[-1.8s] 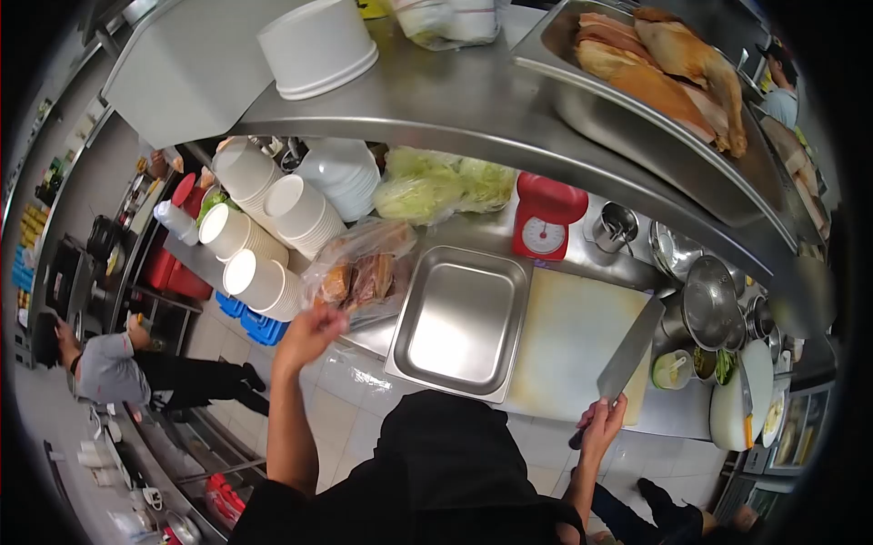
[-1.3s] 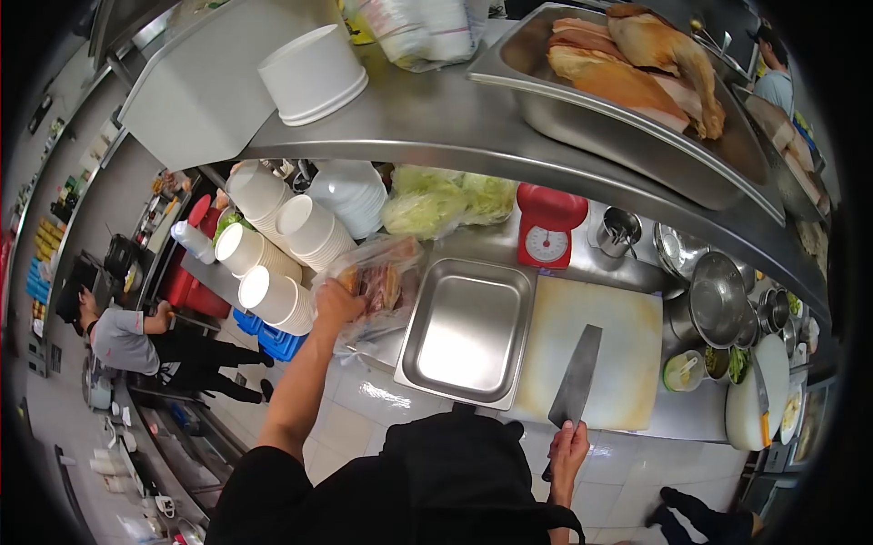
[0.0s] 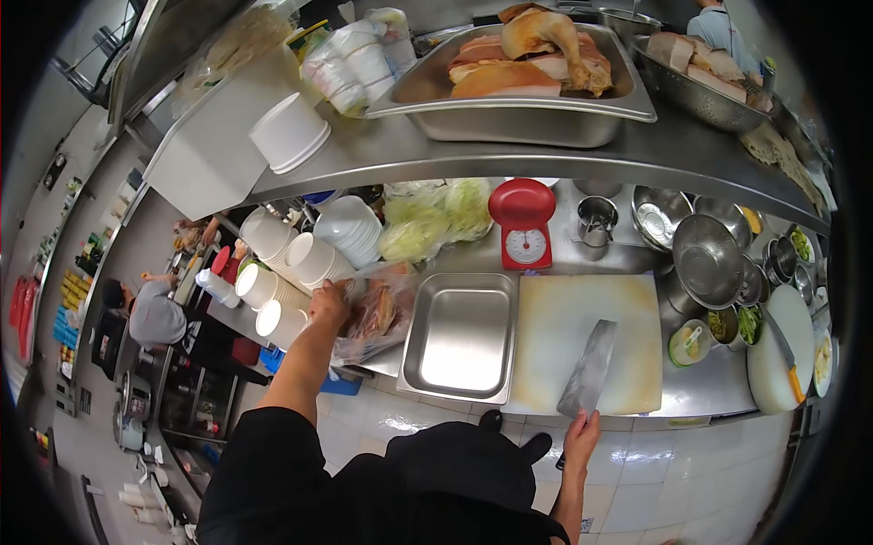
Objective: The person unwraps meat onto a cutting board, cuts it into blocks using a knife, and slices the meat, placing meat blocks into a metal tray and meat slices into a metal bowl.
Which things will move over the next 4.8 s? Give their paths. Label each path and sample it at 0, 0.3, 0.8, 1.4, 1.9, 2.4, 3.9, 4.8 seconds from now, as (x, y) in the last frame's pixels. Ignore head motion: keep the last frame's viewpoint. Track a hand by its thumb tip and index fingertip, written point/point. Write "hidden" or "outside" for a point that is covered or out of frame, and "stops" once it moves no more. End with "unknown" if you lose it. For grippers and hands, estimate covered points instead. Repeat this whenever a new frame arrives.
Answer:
large steel cleaver knife: (587, 379) (585, 374) (601, 376) (621, 432) (637, 416) (620, 428) (612, 408) (617, 416)
large slab of pork: (360, 302) (337, 300) (409, 274) (580, 328) (587, 325) (589, 333) (598, 326) (616, 344)
clear plastic wrap: (355, 297) (336, 293) (404, 269) (587, 326) (597, 325) (600, 342) (596, 262) (594, 278)
left hand: (348, 311)/(337, 288) (331, 302)/(316, 274) (372, 279)/(374, 264) (571, 330)/(565, 302) (589, 359)/(592, 356) (591, 351)/(590, 348) (597, 222)/(600, 223) (602, 227)/(598, 242)
right hand: (584, 410)/(583, 415) (584, 405)/(583, 410) (595, 401)/(590, 405) (608, 455)/(602, 461) (625, 443)/(618, 450) (605, 450)/(602, 450) (596, 429)/(589, 434) (602, 434)/(596, 439)

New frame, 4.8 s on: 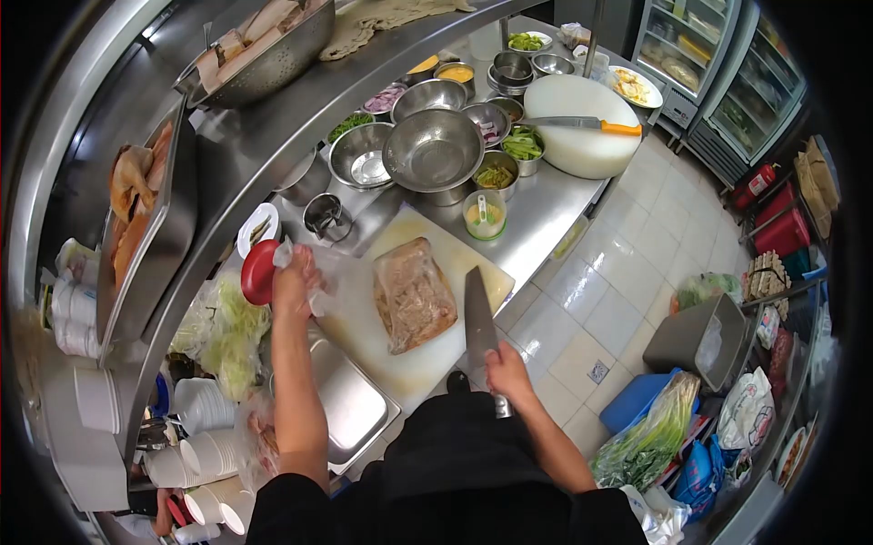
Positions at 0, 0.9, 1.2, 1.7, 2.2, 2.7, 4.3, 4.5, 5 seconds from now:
large steel cleaver knife: (482, 330) (493, 312) (448, 289) (455, 314) (442, 324) (448, 338) (646, 474) (649, 471) (658, 435)
large slab of pork: (413, 294) (397, 293) (400, 297) (395, 321) (393, 328) stops
clear plastic wrap: (334, 282) (389, 312) (362, 320) (348, 284) (360, 321) (266, 310) (690, 400) hidden hidden
left hand: (301, 243)/(310, 256) (383, 320)/(356, 321) (368, 323)/(364, 317) (316, 253)/(326, 249) (351, 320)/(338, 301) (225, 277)/(228, 275) (695, 396)/(697, 395) (712, 359)/(711, 362) (593, 387)/(585, 376)
right hand: (486, 353)/(487, 359) (512, 344)/(517, 348) (472, 314)/(478, 312) (469, 335)/(474, 341) (466, 350)/(468, 354) (466, 367)/(466, 372) (639, 485)/(632, 489) (641, 485)/(634, 488) (655, 451)/(652, 454)

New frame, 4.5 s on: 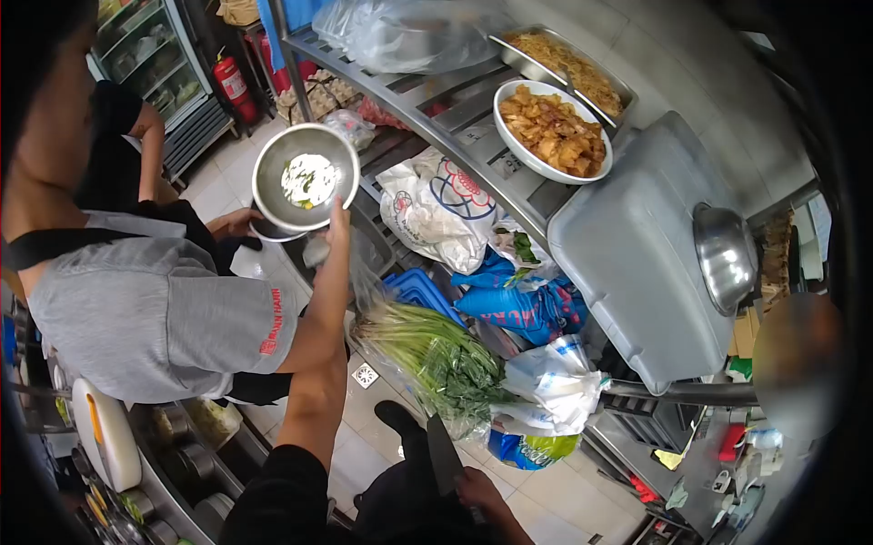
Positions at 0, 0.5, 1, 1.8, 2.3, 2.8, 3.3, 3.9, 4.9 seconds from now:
large steel cleaver knife: (443, 458) (372, 482) outside outside outside outside outside outside outside
left hand: (340, 279)/(344, 279) (318, 513)/(311, 508) outside outside outside outside outside outside outside
right hand: (455, 478)/(458, 484) (393, 492)/(398, 493) outside outside outside outside outside outside outside

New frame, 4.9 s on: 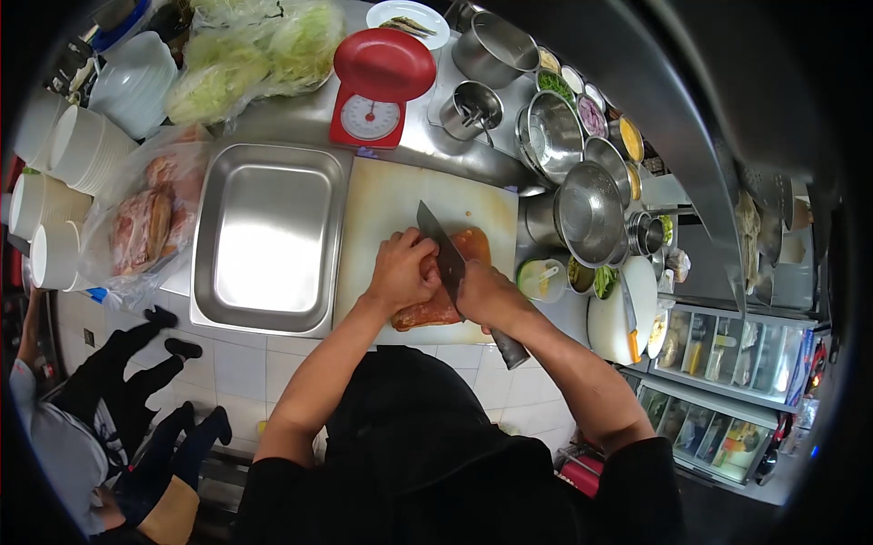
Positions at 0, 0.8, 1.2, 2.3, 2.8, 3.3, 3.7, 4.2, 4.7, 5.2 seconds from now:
large steel cleaver knife: (447, 259) (459, 290) (460, 275) (440, 321) (417, 285) (412, 283) (459, 317) (450, 318) (457, 331) (458, 332)
large slab of pork: (445, 277) (460, 274) (476, 260) (487, 257) stops
small pork block: hidden hidden (420, 291) (406, 307) (401, 299) (407, 300) (404, 298) (402, 292) (429, 315) (417, 315)
small pork block: hidden hidden (432, 314) (437, 294) (431, 282) (441, 291) (461, 270) (447, 262) stops
left hand: (429, 271)/(434, 253) (432, 269)/(429, 250) (421, 271)/(422, 246) (410, 305)/(410, 282) (404, 303)/(406, 285) (410, 303)/(408, 279) (425, 308)/(378, 284) (398, 319)/(399, 275) (423, 333)/(428, 287) (411, 326)/(408, 285)
right hand: (467, 288)/(473, 287) (469, 320)/(471, 318) (476, 322)/(476, 311) (461, 368)/(471, 365) (440, 331)/(445, 315) (429, 335)/(438, 321) (485, 354)/(487, 349) (468, 345)/(469, 341) (478, 361)/(481, 357) (484, 368)/(484, 361)

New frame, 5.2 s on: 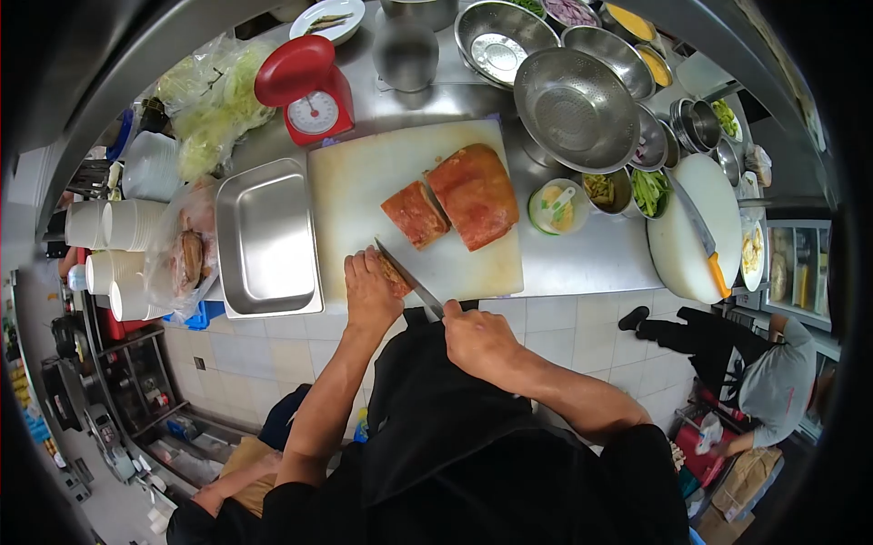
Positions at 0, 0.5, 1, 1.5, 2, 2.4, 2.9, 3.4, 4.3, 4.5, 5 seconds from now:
large steel cleaver knife: (413, 285) (400, 266) (402, 275) (387, 291) (358, 271) (374, 265) (394, 263) (393, 260) (386, 261) (384, 260) (391, 249)
small pork block: (391, 275) (391, 270) (367, 277) (369, 275) (365, 276) (367, 276) (351, 268) hidden hidden hidden hidden
left hand: (391, 288)/(370, 248) (394, 287)/(375, 248) (376, 296)/(351, 264) (375, 281)/(365, 260) (370, 281)/(363, 260) (372, 283)/(363, 261) (369, 289)/(338, 241) (275, 54)/(272, 45) (273, 70)/(275, 67) (268, 75)/(272, 71) (262, 83)/(276, 76)
right hand: (453, 324)/(457, 316) (432, 305)/(438, 299) (436, 318)/(445, 313) (416, 337)/(428, 335) (385, 311)/(398, 302) (399, 311)/(406, 302) (419, 290)/(429, 279) (416, 293)/(428, 276) (408, 295)/(420, 278) (408, 295)/(419, 278) (414, 305)/(427, 269)

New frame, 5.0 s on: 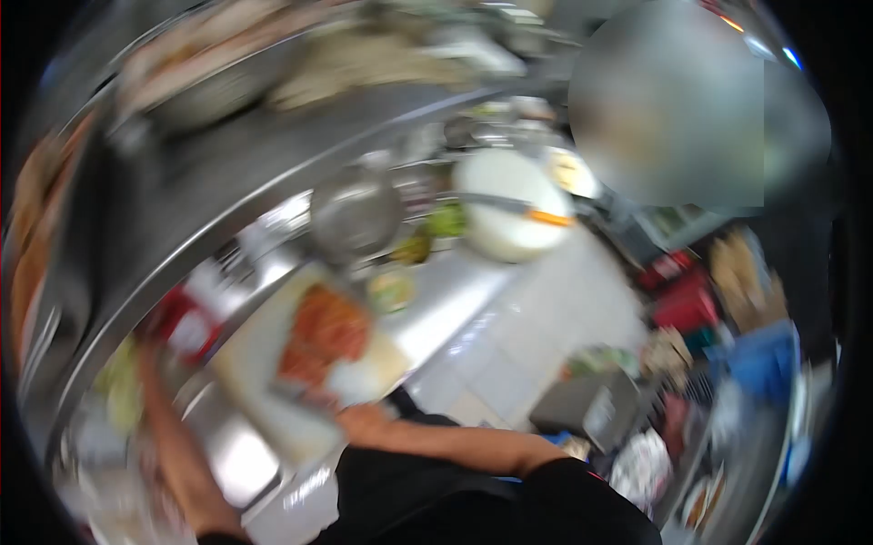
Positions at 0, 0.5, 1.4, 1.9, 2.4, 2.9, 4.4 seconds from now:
large steel cleaver knife: (306, 398) (308, 399) (391, 349) (444, 334) (380, 362) (340, 385) (337, 370)
small pork block: (303, 367) (303, 367) (303, 367) (303, 367) (310, 394) (319, 396) (307, 401)
thin pork slices: (323, 395) (323, 395) (282, 406) (360, 212) stops
left hand: (140, 324)/(146, 313) (200, 397)/(188, 393) (302, 399)/(293, 396) (300, 274)/(259, 272) (305, 378)/(289, 385) (308, 394)/(295, 385) (314, 397)/(282, 403)
right hand: (351, 424)/(339, 395) (347, 420)/(340, 400) (419, 370)/(426, 366) (469, 357)/(475, 358) (417, 376)/(421, 370) (380, 398)/(383, 390) (366, 380)/(369, 373)

